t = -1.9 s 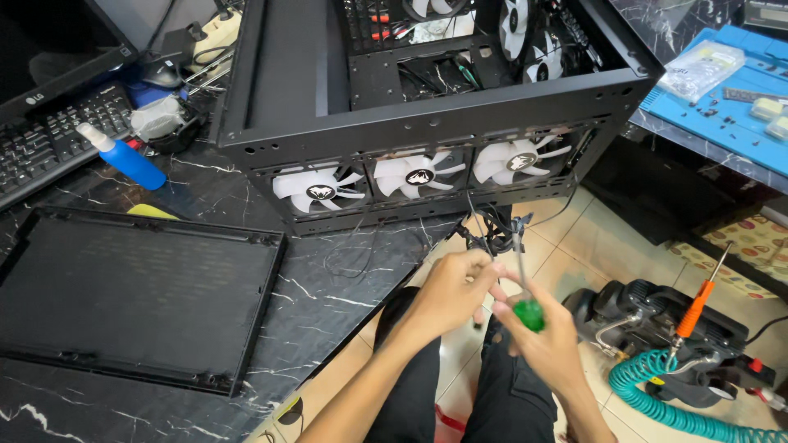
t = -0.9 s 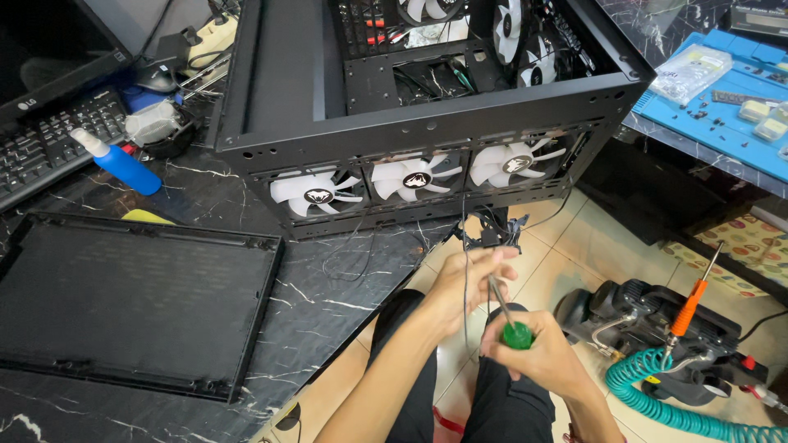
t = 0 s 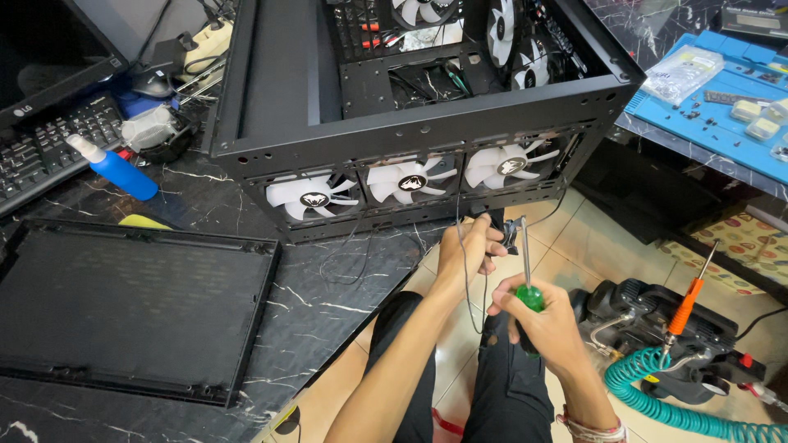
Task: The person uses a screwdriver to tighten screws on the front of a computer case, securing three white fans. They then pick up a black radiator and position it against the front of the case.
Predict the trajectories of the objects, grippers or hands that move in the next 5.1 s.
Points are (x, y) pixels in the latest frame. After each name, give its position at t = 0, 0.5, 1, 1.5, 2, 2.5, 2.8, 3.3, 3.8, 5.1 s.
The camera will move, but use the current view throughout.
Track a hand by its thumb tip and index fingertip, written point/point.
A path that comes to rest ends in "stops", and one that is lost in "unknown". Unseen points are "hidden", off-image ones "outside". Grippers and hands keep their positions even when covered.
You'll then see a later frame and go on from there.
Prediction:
green-handled screwdriver: (529, 295) (534, 292) (529, 289) (532, 282) (521, 253) (529, 258) (520, 241) (532, 263) (518, 255) (508, 236)
black cable bundle with connectors: (492, 234) (499, 235) (498, 232) (496, 233) (489, 228) (494, 229) (484, 234) (492, 233) (488, 227) (475, 227)
left hand: (486, 216)/(502, 239) (486, 215)/(503, 232) (482, 209)/(504, 224) (493, 232)/(506, 243) (498, 240)/(502, 243) (489, 219)/(509, 235) (462, 251)/(465, 236) (475, 223)/(479, 221) (467, 235)/(471, 235) (469, 229)/(469, 227)
right hand: (496, 294)/(497, 302) (499, 288)/(500, 297) (497, 286)/(497, 293) (500, 277)/(503, 271) (497, 257)/(495, 266) (503, 252)/(498, 264) (494, 225)/(493, 243) (503, 247)/(509, 237) (492, 243)/(497, 228) (481, 222)/(483, 215)

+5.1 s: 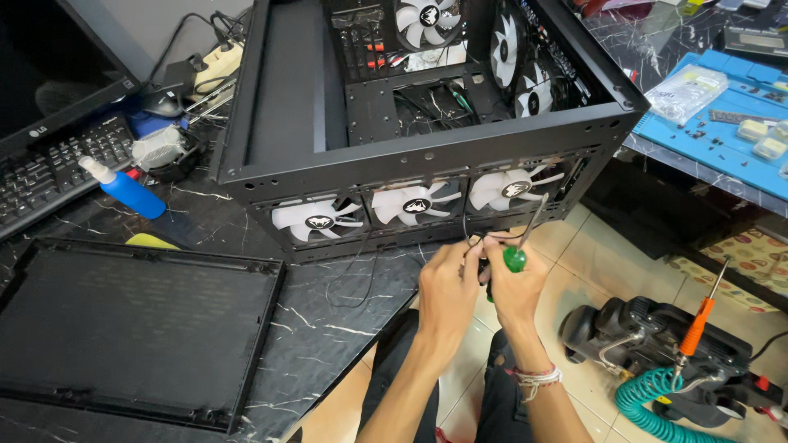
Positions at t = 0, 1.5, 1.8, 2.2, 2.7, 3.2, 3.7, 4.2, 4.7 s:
green-handled screwdriver: (515, 256) (557, 260) (569, 257) (597, 241) (578, 247) (557, 248) (556, 254) (557, 252) (546, 263)
black cable bundle with connectors: (481, 246) (508, 248) (514, 248) (514, 247) (515, 247) (506, 247) stops
left hand: (475, 249)/(475, 247) (498, 239)/(502, 244) (503, 250)/(509, 254) (508, 250)/(513, 251) (492, 242)/(498, 243) (495, 250)/(497, 251) (502, 253)/(504, 255) (504, 254)/(506, 255) (499, 253)/(499, 247)
right hand: (487, 241)/(489, 234) (530, 241)/(530, 245) (540, 237)/(541, 236) (568, 218)/(561, 224) (547, 232)/(542, 235) (528, 232)/(529, 230) (528, 237)/(539, 229) (532, 233)/(535, 233) (520, 249)/(521, 247)

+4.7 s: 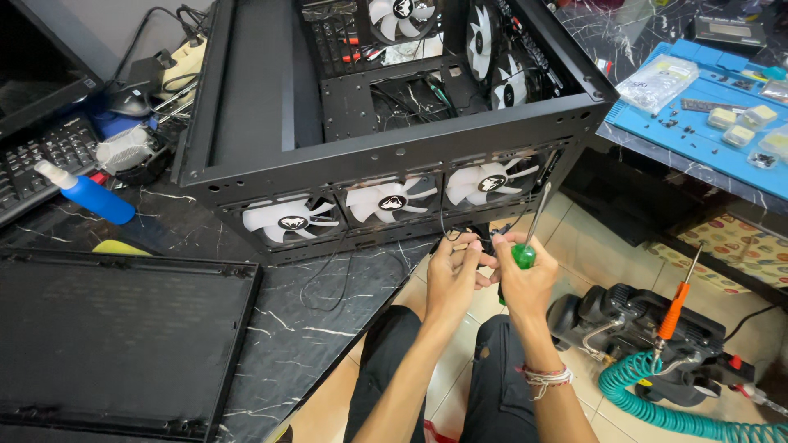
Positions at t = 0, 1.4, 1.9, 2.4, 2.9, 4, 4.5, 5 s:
green-handled screwdriver: (523, 255) (512, 281) (485, 312) (482, 315) (484, 316) (481, 316) (439, 313) (441, 314)
black cable bundle with connectors: (480, 237) (482, 241) (477, 242) (473, 243) (476, 243) (476, 246) (464, 253) (464, 253)
thin black fan cable: (327, 284) (327, 284) (327, 284) (327, 284) (327, 284) (327, 284) (327, 284) (349, 259)
left hand: (477, 246)/(477, 240) (469, 243)/(473, 247) (479, 255)/(483, 269) (471, 260)/(477, 265) (473, 261)/(479, 267) (476, 272)/(480, 269) (328, 287)/(317, 266) (350, 269)/(348, 254)
right hand: (497, 241)/(499, 239) (488, 272)/(484, 274) (463, 308)/(461, 312) (461, 313)/(458, 316) (462, 310)/(461, 317) (462, 312)/(457, 319) (412, 310)/(409, 325) (410, 312)/(409, 326)

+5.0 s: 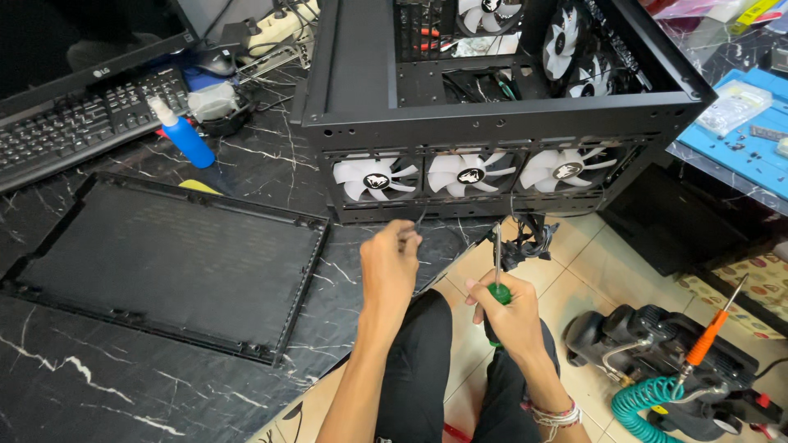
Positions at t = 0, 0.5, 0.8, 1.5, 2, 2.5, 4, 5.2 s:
green-handled screwdriver: (499, 292) (497, 277) (491, 264) (483, 267) (484, 263) (487, 257) (512, 280) (480, 290)
thin black fan cable: (414, 230) (429, 223) (423, 231) (425, 227) (430, 223) (436, 226) (443, 231) (428, 231)
left hand: (416, 239)/(415, 225) (435, 231)/(420, 218) (424, 248)/(414, 233) (423, 238)/(415, 235) (426, 238)/(434, 225) (447, 237)/(441, 225) (439, 220)/(433, 221) (461, 251)/(462, 253)
right hand: (468, 286)/(466, 299) (470, 267)/(470, 255) (458, 258)/(464, 241) (452, 267)/(457, 253) (452, 261)/(455, 248) (461, 251)/(459, 238) (484, 274)/(484, 259) (482, 274)/(471, 274)

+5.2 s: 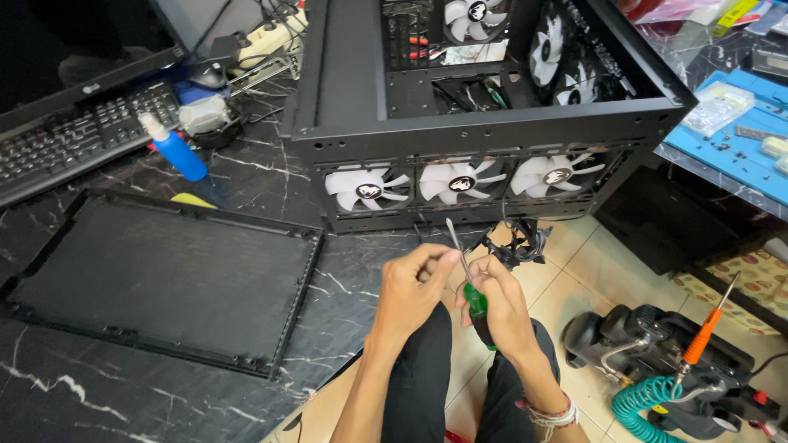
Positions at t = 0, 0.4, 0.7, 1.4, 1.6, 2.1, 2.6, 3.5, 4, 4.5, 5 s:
green-handled screwdriver: (474, 295) (421, 293) (363, 281) (325, 259) (325, 263) (345, 300) (346, 331) (482, 331) (542, 334) (536, 339) (531, 338)
left hand: (454, 257)/(455, 259) (387, 259)/(390, 272) (311, 285)/(297, 279) (280, 301)/(292, 278) (288, 297)/(291, 296) (292, 288)/(305, 280) (292, 256)/(297, 239) (441, 232)/(444, 211) (504, 237)/(503, 227) (495, 246)/(492, 238) (491, 245)/(490, 237)
right hand: (476, 279)/(465, 279) (424, 317)/(410, 279) (361, 305)/(354, 267) (322, 280)/(315, 250) (326, 279)/(314, 251) (352, 317)/(335, 289) (352, 352)/(338, 322) (482, 354)/(477, 324) (537, 359)/(538, 328) (533, 359)/(535, 332) (530, 363)/(533, 330)

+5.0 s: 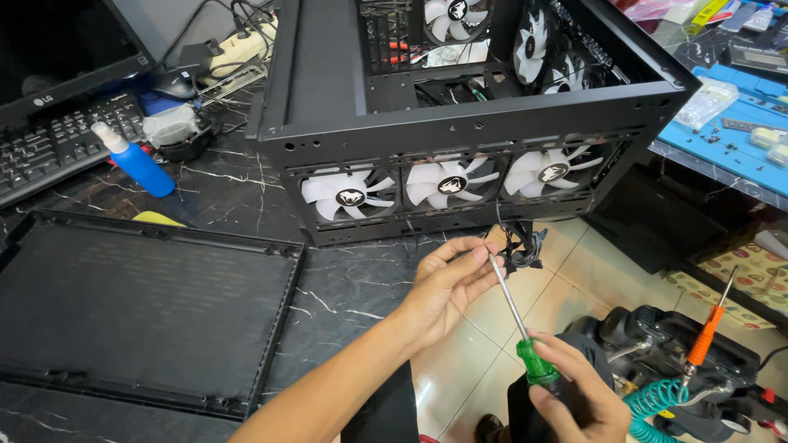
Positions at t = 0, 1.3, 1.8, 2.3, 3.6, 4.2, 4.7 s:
green-handled screwdriver: (533, 357) (365, 303) (382, 318) (431, 324) (481, 329) (550, 320) (604, 326)
left hand: (482, 255)/(481, 246) (294, 205)/(319, 203) (344, 263)/(338, 245) (411, 260)/(407, 234) (457, 266)/(446, 231) (527, 256)/(516, 228) (590, 259)/(578, 230)
right hand: (533, 386)/(534, 348) (373, 327)/(363, 289) (390, 340)/(384, 315) (434, 346)/(432, 320) (487, 350)/(480, 323) (558, 342)/(546, 317) (613, 349)/(601, 321)

